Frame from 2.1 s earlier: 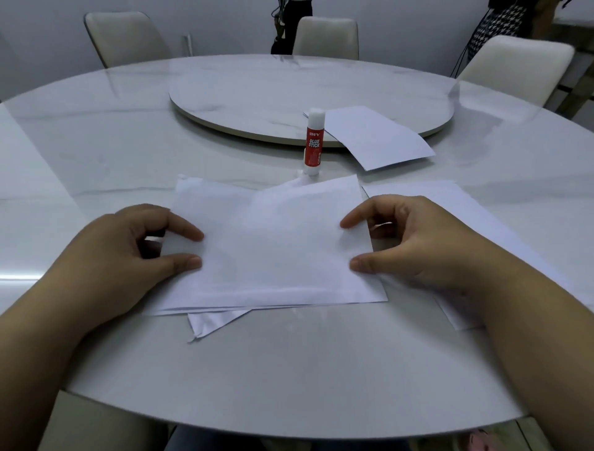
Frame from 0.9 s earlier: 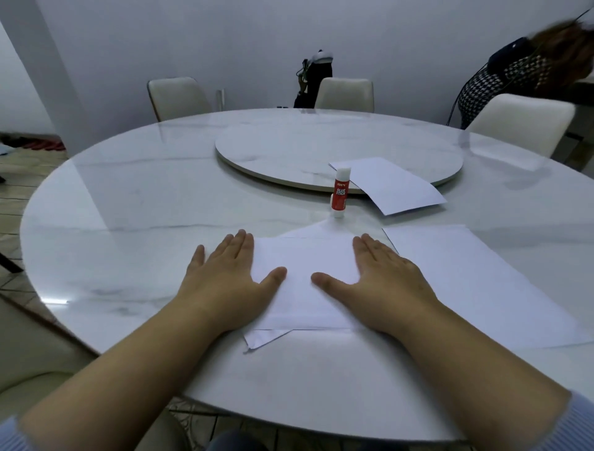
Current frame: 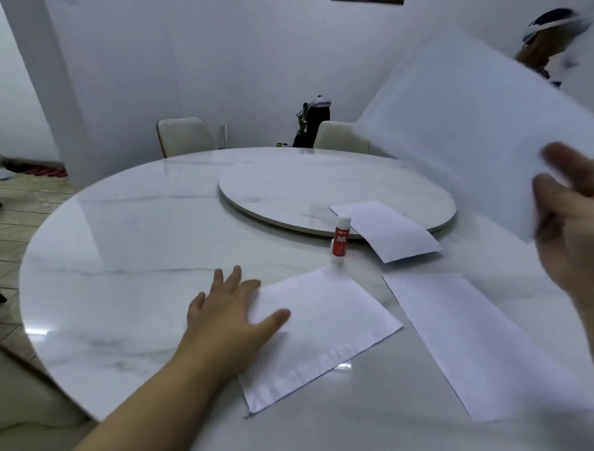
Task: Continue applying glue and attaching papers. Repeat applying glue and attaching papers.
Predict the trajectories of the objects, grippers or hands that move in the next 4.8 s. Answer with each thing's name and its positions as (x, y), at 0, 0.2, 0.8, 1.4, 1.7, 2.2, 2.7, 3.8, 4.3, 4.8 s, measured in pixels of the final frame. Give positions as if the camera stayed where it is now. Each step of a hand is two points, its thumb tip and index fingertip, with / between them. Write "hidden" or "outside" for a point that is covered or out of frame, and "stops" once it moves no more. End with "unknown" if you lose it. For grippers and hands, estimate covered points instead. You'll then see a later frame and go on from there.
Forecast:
white paper sheet: (473, 130) (425, 161) (391, 221) (387, 230) stops
white paper sheet with wrinkled edge: (311, 330) (311, 330) (311, 330) (311, 330) (311, 330) (320, 334) (298, 328) (320, 359) (315, 358) (278, 338)
red and white glue stick: (341, 240) (341, 240) (341, 240) (341, 240) (341, 237) (384, 251) (366, 270) (342, 259) (416, 371) (421, 259)
left hand: (284, 305)/(262, 272) (289, 319)/(267, 276) (290, 317)/(268, 275) (289, 315)/(268, 275) (289, 315)/(268, 273) (328, 283)/(313, 248) (336, 302)/(336, 271) (333, 324)/(328, 281) (332, 326)/(325, 280) (328, 312)/(316, 275)
right hand: (533, 177)/(542, 146) (436, 217)/(446, 187) (404, 244)/(412, 226) (351, 240)/(376, 224) (328, 238)/(341, 232) (376, 251)/(384, 246) (356, 269)/(359, 268) (339, 258)/(337, 259) (407, 377)/(400, 369) (409, 258)/(410, 248)

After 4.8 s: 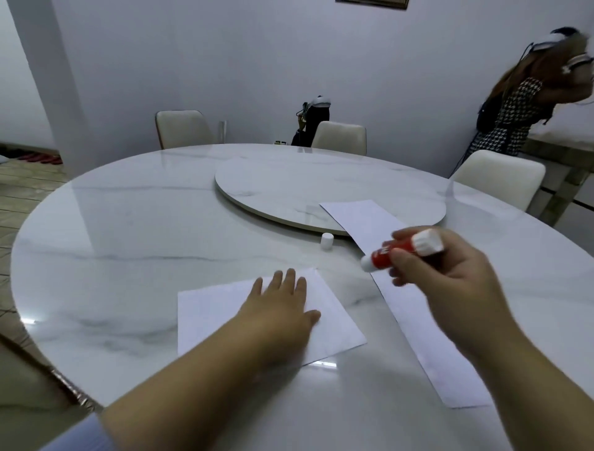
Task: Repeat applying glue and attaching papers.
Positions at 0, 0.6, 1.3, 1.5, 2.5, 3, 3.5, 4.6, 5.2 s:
white paper sheet with wrinkled edge: (265, 325) (260, 326) (307, 350) (309, 351) (302, 338) (301, 338) (334, 344) stops
white paper sheet: (436, 344) (436, 344) (436, 344) (436, 344) (436, 344) (453, 336) hidden (312, 225) (329, 289)
red and white glue stick: (401, 251) (369, 322) (330, 259) (333, 266) (335, 236) stops
left hand: (314, 303)/(305, 268) (313, 314)/(310, 276) (320, 315)/(308, 273) (319, 315)/(307, 272) (333, 349)/(314, 287) (320, 346)/(308, 289) (361, 282)/(350, 265) (276, 219)/(296, 186) (264, 263)/(272, 261)
right hand: (392, 252)/(394, 243) (367, 331)/(359, 324) (323, 260)/(323, 254) (326, 268)/(325, 263) (326, 239)/(336, 228) (474, 372)/(437, 294) unknown

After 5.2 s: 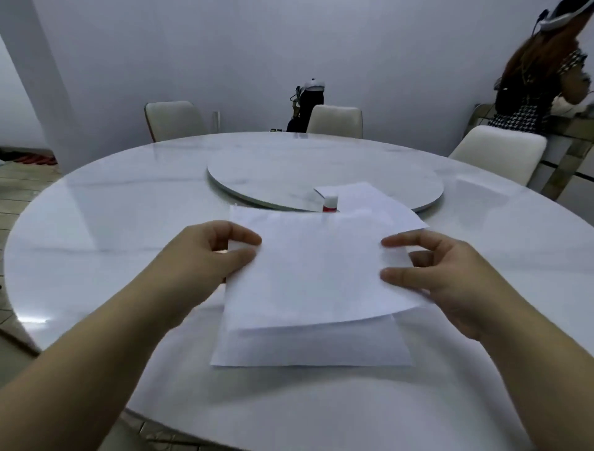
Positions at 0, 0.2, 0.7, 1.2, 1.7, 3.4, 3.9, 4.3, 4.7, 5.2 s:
white paper sheet: (367, 200) (367, 200) (367, 200) (367, 200) (367, 200) (372, 202) (430, 114) (382, 169) (291, 274) (299, 296)
white paper sheet: (316, 268) (308, 304) (305, 319) (306, 316) (307, 320) (303, 314) stops
left hand: (254, 247)/(262, 245) (256, 284)/(256, 282) (246, 305)/(254, 292) (244, 316)/(253, 296) (243, 315)/(256, 297) (275, 269)/(264, 235) (244, 246)/(258, 231) unknown
right hand: (380, 284)/(378, 247) (360, 314)/(362, 287) (357, 344)/(357, 299) (359, 350)/(356, 299) (364, 348)/(367, 291) (364, 232)/(366, 204) (490, 129)/(483, 105) unknown

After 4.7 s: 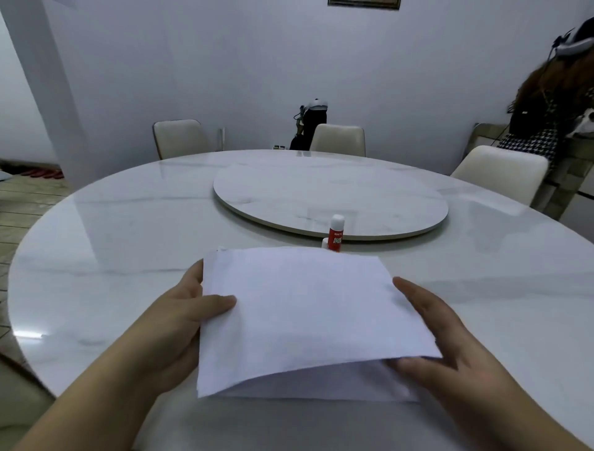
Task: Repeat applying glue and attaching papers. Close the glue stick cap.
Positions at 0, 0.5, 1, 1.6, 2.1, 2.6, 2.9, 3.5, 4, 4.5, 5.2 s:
white paper sheet: (306, 312) (310, 329) (312, 340) (307, 318) stops
red and white glue stick: (335, 236) (335, 236) (335, 236) (336, 240) (328, 247) (311, 229) (307, 230) (303, 229) (311, 235) (307, 234) (298, 248)
left hand: (234, 297)/(240, 259) (242, 298)/(235, 277) (238, 319)/(232, 282) (276, 249)/(259, 218) (326, 235)/(337, 234) (303, 221)/(309, 211) (298, 221)/(303, 211) (293, 218)/(302, 213) (300, 223)/(306, 217) (300, 225)/(307, 218) (290, 236)/(304, 234)
right hand: (396, 371)/(394, 284) (381, 324)/(385, 282) (378, 326)/(392, 291) (324, 237)/(344, 228) (326, 244)/(313, 243) (327, 257)/(316, 255) (325, 254)/(307, 270) (323, 248)/(295, 270) (318, 264)/(305, 262) (316, 261)/(301, 266) (331, 252)/(319, 234)

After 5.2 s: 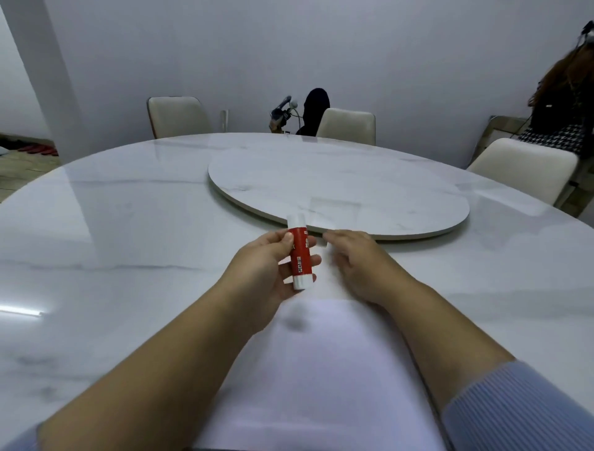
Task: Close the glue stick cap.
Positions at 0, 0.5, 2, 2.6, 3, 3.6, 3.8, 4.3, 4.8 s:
red and white glue stick: (300, 251) (315, 268) (322, 262) (325, 262) (320, 260) (317, 264) (322, 265) (314, 265) (319, 265)
small white glue cap: (331, 247) (335, 227) (330, 224) (334, 223) (330, 221) (326, 224) (333, 223) (323, 224) (328, 225)
left hand: (291, 235)/(308, 233) (312, 249)/(333, 256) (323, 242)/(347, 250) (321, 242)/(343, 250) (318, 240)/(344, 245) (316, 243)/(338, 252) (320, 245)/(343, 251) (313, 242)/(337, 248) (318, 245)/(343, 251)
right hand: (338, 252)/(324, 231) (339, 223)/(336, 209) (333, 223)/(324, 212) (341, 223)/(327, 209) (337, 226)/(325, 206) (326, 224)/(323, 216) (321, 231)/(318, 210) (313, 226)/(310, 216) (330, 215)/(324, 215)

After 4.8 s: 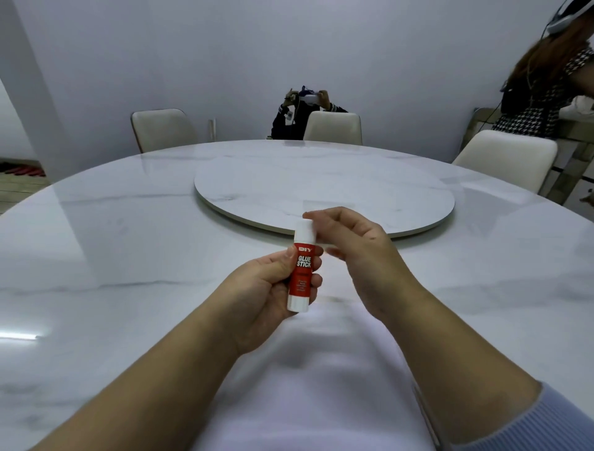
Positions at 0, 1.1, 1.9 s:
red and white glue stick: (302, 270) (297, 265) (284, 263)
small white glue cap: (305, 231) (304, 228) (291, 232)
left hand: (299, 250)/(324, 254) (294, 245)/(315, 250) (286, 243)/(304, 238)
right hand: (309, 220)/(302, 220) (307, 226)/(298, 215) (287, 227)/(291, 224)

